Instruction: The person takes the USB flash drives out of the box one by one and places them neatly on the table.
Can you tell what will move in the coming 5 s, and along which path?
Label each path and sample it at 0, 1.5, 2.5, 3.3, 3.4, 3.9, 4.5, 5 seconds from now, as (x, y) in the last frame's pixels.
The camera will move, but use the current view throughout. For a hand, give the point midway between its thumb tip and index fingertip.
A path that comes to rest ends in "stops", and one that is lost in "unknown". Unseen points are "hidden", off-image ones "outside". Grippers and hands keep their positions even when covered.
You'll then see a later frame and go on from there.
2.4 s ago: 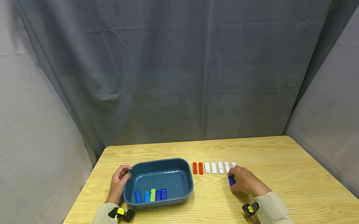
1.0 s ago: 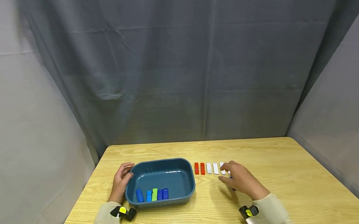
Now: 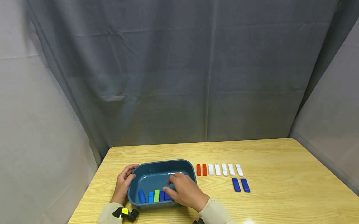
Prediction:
dark blue USB flash drive: (167, 196) hidden (167, 193) (168, 186) (168, 185) (168, 185) (180, 180) (199, 178)
right hand: (171, 185) (165, 193) (166, 192) (169, 185) (170, 183) (171, 183) (182, 178) (201, 177)

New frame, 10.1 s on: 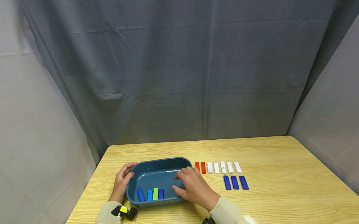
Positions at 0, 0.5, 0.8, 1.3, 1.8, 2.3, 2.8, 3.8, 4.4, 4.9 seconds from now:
dark blue USB flash drive: (161, 194) (161, 194) hidden hidden hidden hidden hidden (164, 183) (170, 177) (187, 172)
right hand: (179, 183) (165, 187) (162, 192) (164, 193) (161, 193) (161, 192) (162, 193) (166, 180) (171, 175) (188, 170)

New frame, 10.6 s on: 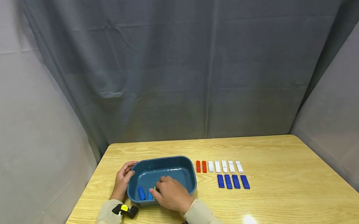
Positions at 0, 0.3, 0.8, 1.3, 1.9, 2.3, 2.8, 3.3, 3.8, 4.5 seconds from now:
green USB flash drive: (155, 192) (155, 190) hidden hidden hidden hidden (161, 190) (161, 184) (164, 179) (187, 176)
right hand: (159, 189) (159, 190) (157, 190) (157, 191) (157, 191) (159, 192) (159, 190) (163, 185) (168, 178) (188, 173)

